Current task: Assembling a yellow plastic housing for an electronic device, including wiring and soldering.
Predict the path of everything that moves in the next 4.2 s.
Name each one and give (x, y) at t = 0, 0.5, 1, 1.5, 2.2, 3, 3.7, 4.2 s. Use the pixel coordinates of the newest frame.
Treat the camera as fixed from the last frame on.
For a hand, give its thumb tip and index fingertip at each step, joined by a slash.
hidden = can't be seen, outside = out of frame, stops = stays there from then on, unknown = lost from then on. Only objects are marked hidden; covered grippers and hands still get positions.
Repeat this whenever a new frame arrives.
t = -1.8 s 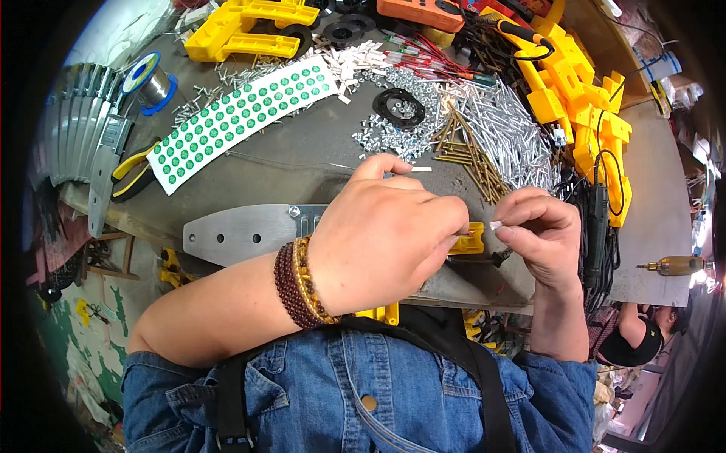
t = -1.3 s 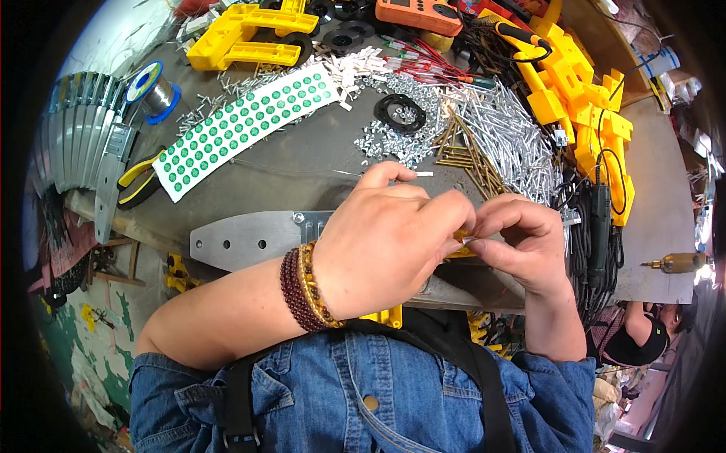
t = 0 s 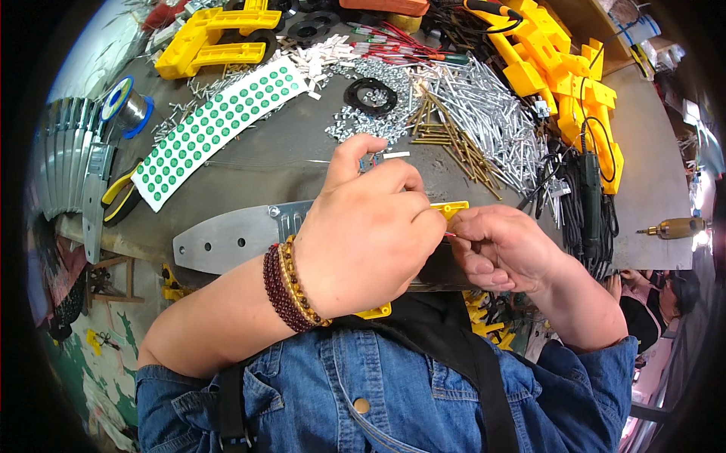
green dot sticker sheet: (213, 123) (213, 123) (213, 123) (213, 123) (213, 123) (195, 68) (207, 90) (207, 90)
black and yellow soldering iron: (476, 5) (476, 5) (476, 5) (476, 5) (476, 5) (554, 75) (528, 184) (526, 180)
yellow housing with metal blade: (293, 220) (292, 220) (292, 220) (377, 228) (297, 224) stops
thin solder wire: (316, 161) (316, 161) (316, 161) (316, 161) (316, 161) (329, 169) (341, 178) (346, 168)
left hand: (419, 236)/(423, 235) (421, 240)/(425, 237) (428, 244)/(431, 241) (402, 259)/(431, 196) (306, 169)/(304, 126) unknown
right hand: (459, 224)/(466, 250) (472, 225)/(462, 258) (455, 242)/(467, 234) (439, 238)/(459, 238) (505, 186)/(509, 162) (610, 104)/(599, 83) (582, 159)/(558, 144) (591, 168)/(568, 144)

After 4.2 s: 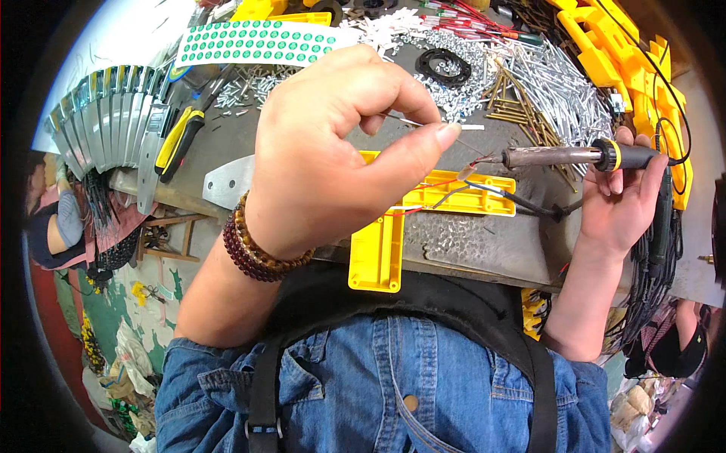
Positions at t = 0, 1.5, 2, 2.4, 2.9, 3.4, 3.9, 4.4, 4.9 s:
black and yellow soldering iron: (604, 155) (607, 163) (589, 172) (585, 166) (605, 166) (599, 163) (594, 162) (631, 179) outside
thin solder wire: (408, 122) (426, 177) (383, 184) (389, 185) (385, 181) (411, 175) (413, 175) hidden hidden
left hand: (424, 133)/(416, 128) (394, 163)/(392, 160) (388, 190)/(383, 187) (395, 197)/(387, 188) (386, 193)/(383, 184) (387, 173)/(385, 168) (390, 176)/(386, 170) (357, 90)/(387, 46) (337, 174)/(334, 150)
right hand: (665, 165)/(643, 134) (670, 167)/(647, 133) (681, 171)/(650, 122) (674, 159)/(640, 112) (684, 164)/(653, 120) (687, 173)/(658, 123) (685, 171)/(655, 122) (703, 195)/(681, 146) outside

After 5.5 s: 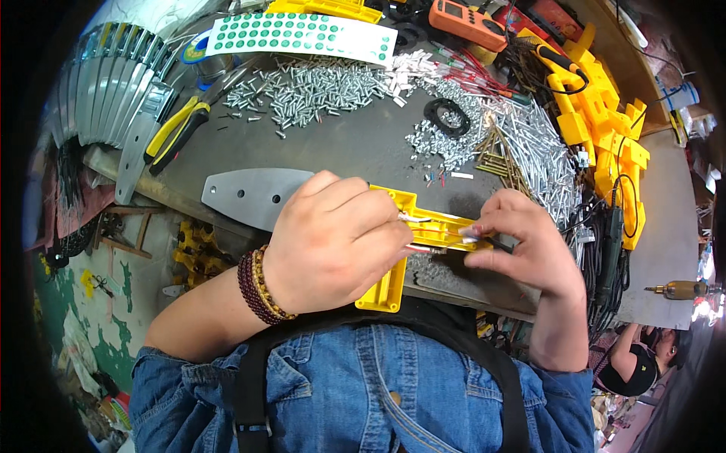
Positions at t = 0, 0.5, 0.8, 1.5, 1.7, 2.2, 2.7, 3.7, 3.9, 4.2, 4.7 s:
green dot sticker sheet: (302, 35) (302, 35) (302, 35) hidden hidden hidden hidden (324, 36) (367, 4) stops
yellow housing with metal blade: (397, 206) (397, 206) (397, 206) (397, 206) (397, 206) (397, 206) (387, 209) (369, 215) stops
small white insulating sleeve: hidden (461, 237) (452, 237) (453, 241) (445, 244) (431, 248) (430, 230) stops
indicator lamp with red wires: (470, 231) (475, 227) (470, 233) (477, 230) (476, 235) (470, 244) (458, 200) (467, 196) stops
left hand: (397, 250)/(398, 242) (396, 255)/(397, 249) (395, 254)/(397, 248) (401, 259)/(411, 247) (398, 261)/(411, 247) (395, 262)/(403, 249) (381, 244)/(385, 235) (243, 38)/(260, 5) (279, 8)/outside (292, 67)/outside (288, 180)/(320, 142)
right hand: (484, 248)/(483, 228) (470, 246)/(476, 231) (461, 243)/(466, 228) (446, 246)/(456, 234) (448, 250)/(459, 237) (448, 256)/(455, 241) (492, 212)/(496, 199) (458, 297)/(454, 285) (485, 262)/(483, 254) (592, 172)/(593, 167) (599, 192)/(608, 194)

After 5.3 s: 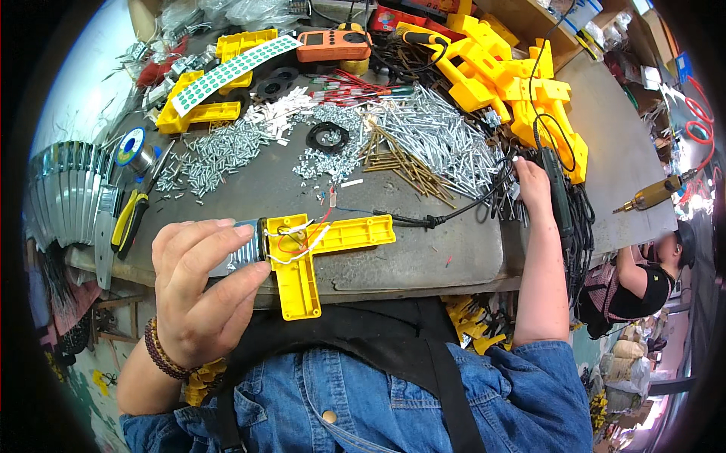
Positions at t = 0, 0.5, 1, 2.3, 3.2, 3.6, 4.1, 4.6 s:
metal thermostat switch with wire: (518, 162) (529, 168) (394, 338) hidden hidden hidden (390, 303) (401, 307)
left hand: (242, 284)/(256, 269) (254, 298)/(268, 287) (310, 359)/(321, 353) (282, 299)/(296, 272) (281, 300)/(297, 273) (281, 300)/(294, 273) (281, 281)/(262, 242) (284, 268)/(281, 234)
right hand: (516, 157)/(515, 168) (551, 149)/(543, 155) (394, 341)/(380, 328) (429, 266)/(395, 240) (395, 284)/(361, 267) (379, 275)/(339, 248) (354, 272)/(323, 255) (350, 271)/(321, 264)

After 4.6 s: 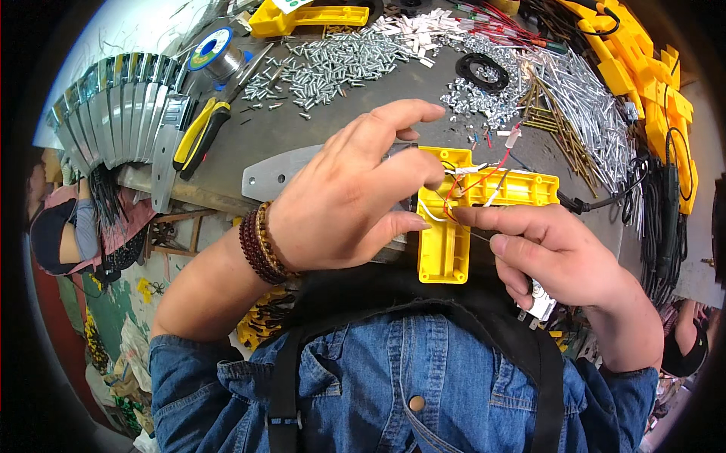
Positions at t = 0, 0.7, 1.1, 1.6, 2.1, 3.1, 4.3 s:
yellow housing with metal blade: (420, 197) (420, 197) (420, 197) (420, 197) (420, 197) (430, 210) (434, 224)
metal thermostat switch with wire: (540, 304) (554, 265) (550, 261) (456, 333) (439, 308) (441, 251) (433, 260)
left hand: (412, 220)/(422, 177) (411, 223)/(422, 179) (416, 222)/(430, 185) (419, 225)/(441, 203) (435, 241)/(432, 196) (438, 273)/(426, 200) (443, 280)/(427, 215)
right hand: (496, 245)/(456, 224) (516, 213)/(480, 201) (518, 206)/(481, 188) (461, 307)/(428, 219) (465, 325)/(449, 296) (463, 279)/(464, 271) (465, 283)/(455, 243)

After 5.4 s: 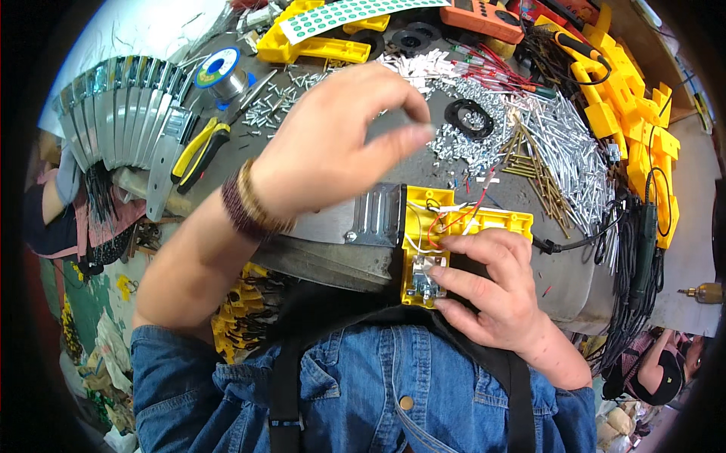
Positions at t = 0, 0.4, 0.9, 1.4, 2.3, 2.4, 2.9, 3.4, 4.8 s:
black and yellow soldering iron: (564, 40) (564, 40) (622, 55) (560, 208) (550, 220) stops
thin solder wire: hidden hidden (370, 246) (398, 251) (407, 254) (406, 254) (409, 253) (410, 256) (431, 239)
left hand: (418, 142)/(418, 122) (434, 64)/(412, 54) (340, 244)/(342, 239) (368, 249)/(363, 244) (379, 252)/(377, 246) (380, 252)/(378, 245) (386, 254)/(382, 245) (385, 256)/(381, 250) (421, 227)/(455, 202)
right hand: (449, 300)/(437, 273) (600, 156)/(608, 128) (634, 70)/(635, 55) (645, 179)/(610, 146) (652, 202)/(620, 158) (651, 202)/(621, 158) (652, 200)/(624, 156) (650, 205)/(626, 154) (650, 212)/(625, 157)

